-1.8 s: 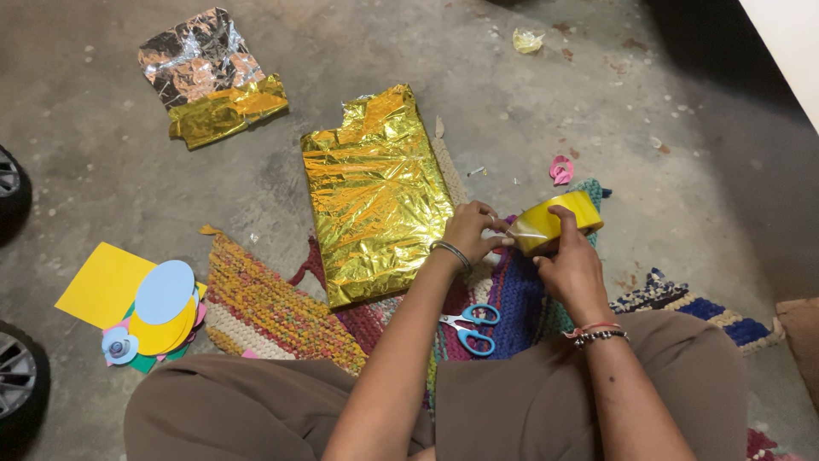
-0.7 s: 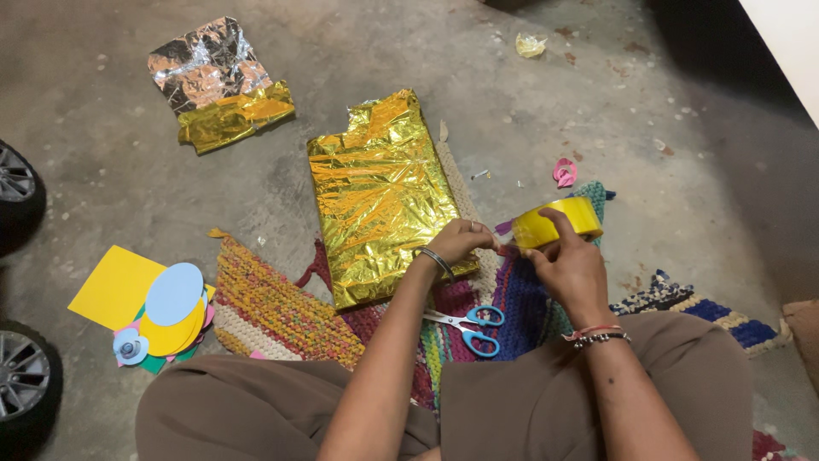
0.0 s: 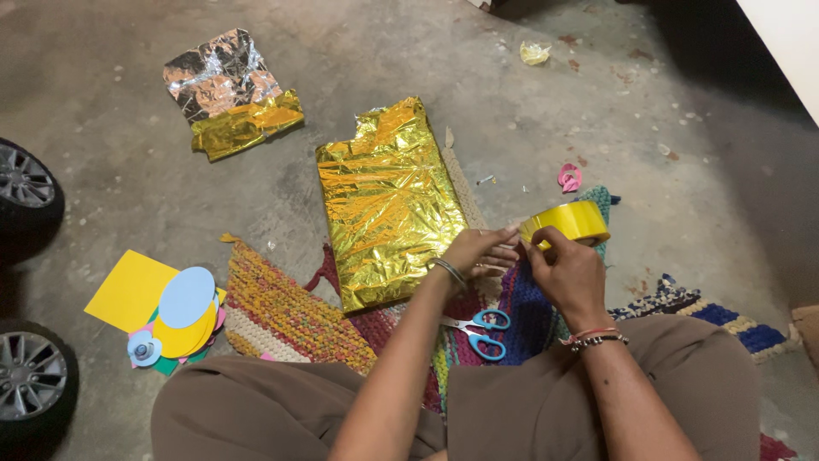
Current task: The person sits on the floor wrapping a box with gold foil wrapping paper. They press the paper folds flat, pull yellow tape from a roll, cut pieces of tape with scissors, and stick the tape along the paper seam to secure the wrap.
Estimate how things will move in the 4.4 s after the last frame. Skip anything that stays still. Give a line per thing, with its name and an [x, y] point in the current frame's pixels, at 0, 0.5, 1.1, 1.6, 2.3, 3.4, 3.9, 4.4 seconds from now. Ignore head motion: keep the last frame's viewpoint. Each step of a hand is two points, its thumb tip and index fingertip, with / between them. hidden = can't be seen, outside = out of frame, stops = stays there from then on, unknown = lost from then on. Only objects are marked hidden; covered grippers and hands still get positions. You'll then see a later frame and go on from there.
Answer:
yellow tape roll: [564, 227] [561, 227] [557, 226] [557, 226] [558, 224] [558, 217] [564, 218] [548, 227]
blue-handled scissors: [467, 328] [467, 328] [471, 325] [514, 316] [554, 215] [587, 217] [606, 214] [608, 216]
left hand: [509, 229]/[514, 245] [507, 232]/[507, 241] [492, 239]/[488, 243] [490, 241]/[488, 247] [498, 239]/[497, 244] [499, 247]/[495, 249] [499, 263]/[497, 263] [484, 264]/[481, 264]
right hand: [528, 246]/[536, 239] [527, 255]/[538, 237] [494, 340]/[497, 322] [552, 321]/[549, 311] [545, 235]/[577, 242] [556, 226]/[578, 241] [576, 221]/[583, 229] [582, 218]/[585, 222]

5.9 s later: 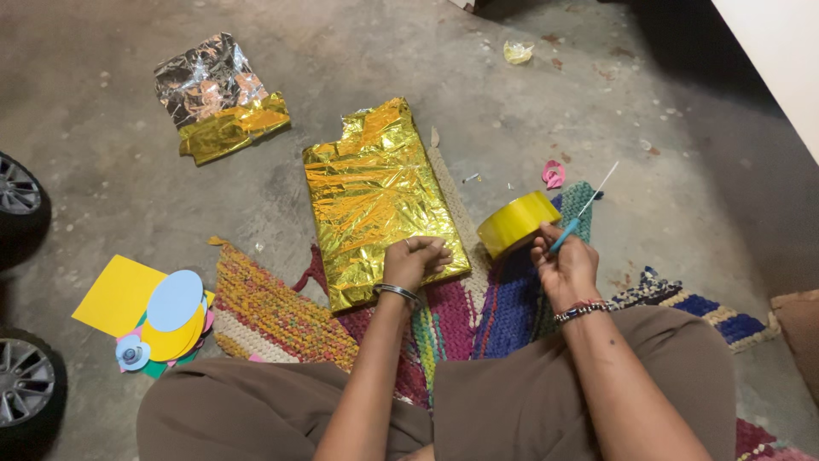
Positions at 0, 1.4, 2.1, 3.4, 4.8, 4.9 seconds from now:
yellow tape roll: [520, 224] [499, 218] stops
blue-handled scissors: [577, 219] [515, 245] [495, 295] [482, 278] stops
left hand: [439, 242]/[442, 242] [432, 249]/[424, 244] [429, 245]/[433, 244] stops
right hand: [547, 226]/[552, 229] [505, 243]/[510, 273] [496, 293]/[526, 341] [486, 276]/[499, 322] [479, 276]/[499, 314] [480, 277]/[499, 313]

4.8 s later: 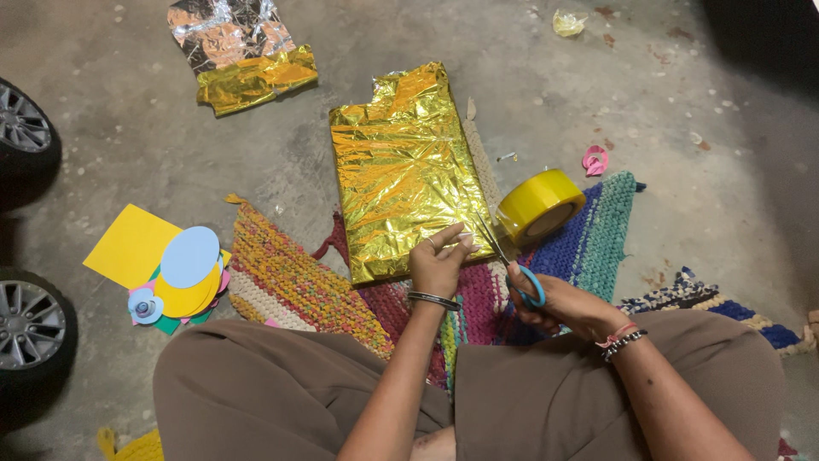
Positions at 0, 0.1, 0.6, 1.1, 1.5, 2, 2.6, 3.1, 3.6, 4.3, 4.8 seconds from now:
right hand: [513, 266]/[528, 306] [513, 267]/[528, 305] [514, 265]/[529, 301] [514, 265]/[529, 300] [514, 265]/[529, 299] [521, 255]/[528, 301] [518, 253]/[530, 299] [514, 254]/[527, 294] [512, 255]/[531, 294] [518, 248]/[529, 292] [517, 246]/[526, 290]

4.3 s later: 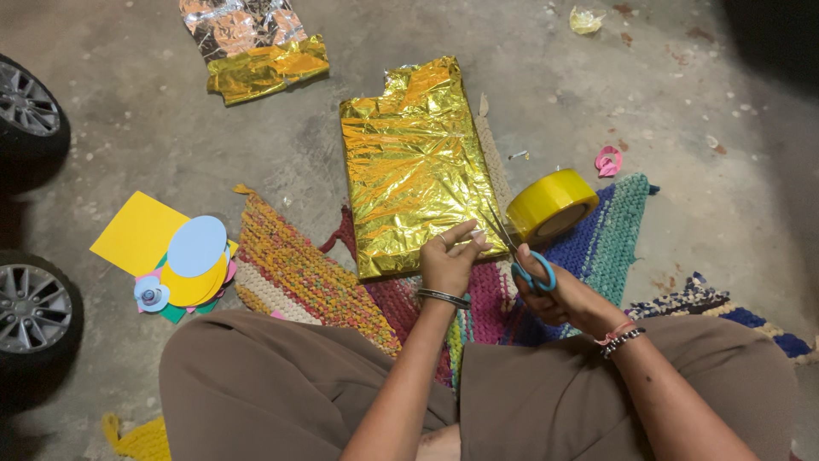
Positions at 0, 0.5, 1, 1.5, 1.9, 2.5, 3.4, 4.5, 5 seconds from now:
right hand: [527, 246]/[537, 291] [526, 244]/[534, 288] [524, 244]/[530, 285] [519, 246]/[537, 284] [525, 244]/[527, 285] [522, 241]/[526, 284] [521, 242]/[530, 282] stops

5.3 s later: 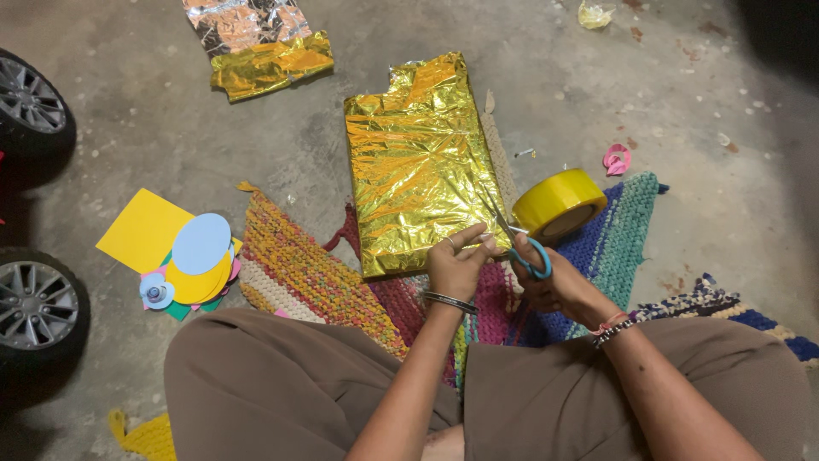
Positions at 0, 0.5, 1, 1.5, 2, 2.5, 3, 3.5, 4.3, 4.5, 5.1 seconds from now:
blue-handled scissors: [512, 236] [512, 235] [512, 236] [484, 286] [495, 295] [481, 297] stops
strip of transparent tape: hidden hidden hidden [389, 208] [395, 210] [458, 248] [457, 256] [446, 250] [450, 247] [449, 245] [443, 249]
left hand: [491, 242]/[484, 226] [493, 245]/[487, 228] [490, 243]/[484, 226] [379, 199]/[374, 184] [387, 214]/[387, 199] [436, 252]/[439, 237] [432, 252]/[445, 240] [403, 252]/[392, 246] [411, 256]/[403, 249] [411, 253]/[402, 250] [407, 252]/[389, 245]
right hand: [525, 235]/[532, 276] [523, 234]/[529, 275] [522, 235]/[530, 275] [503, 309]/[513, 281] [515, 292]/[524, 288] [479, 261]/[483, 230] [464, 277]/[461, 265] [490, 260]/[493, 251] [502, 246]/[510, 223] [501, 245]/[509, 222] [490, 250]/[493, 229]

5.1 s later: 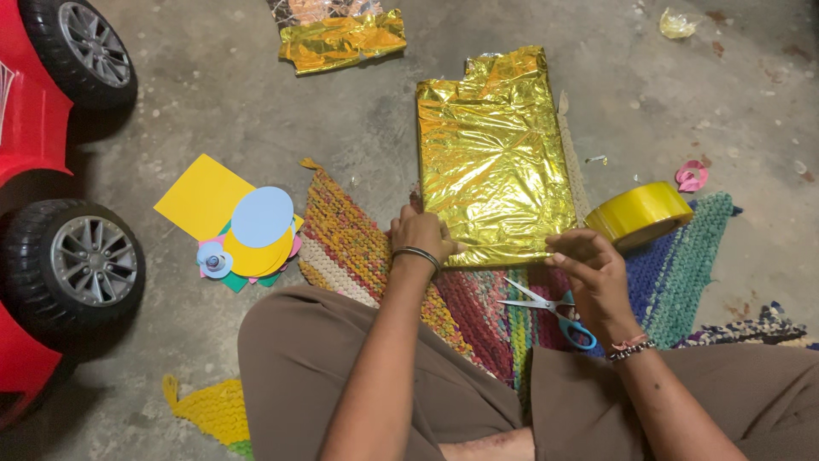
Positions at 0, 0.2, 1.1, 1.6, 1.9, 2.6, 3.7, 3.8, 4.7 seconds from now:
strip of transparent tape: [504, 251] [504, 250] [472, 248] [465, 247] [465, 248] [462, 247] stops
left hand: [463, 250]/[444, 241] [464, 250]/[443, 246] [461, 251]/[439, 239] [455, 253]/[436, 242] [458, 250]/[442, 240] [459, 252]/[439, 242] [452, 204]/[443, 226] [463, 210]/[446, 219] [465, 234]/[456, 231]
right hand: [558, 258]/[564, 237] [557, 256]/[563, 237] [480, 253]/[484, 247] [472, 253]/[476, 246] [467, 259]/[472, 251] [465, 259]/[471, 251] [459, 258]/[473, 249] [459, 257]/[472, 249] [461, 259]/[488, 221]

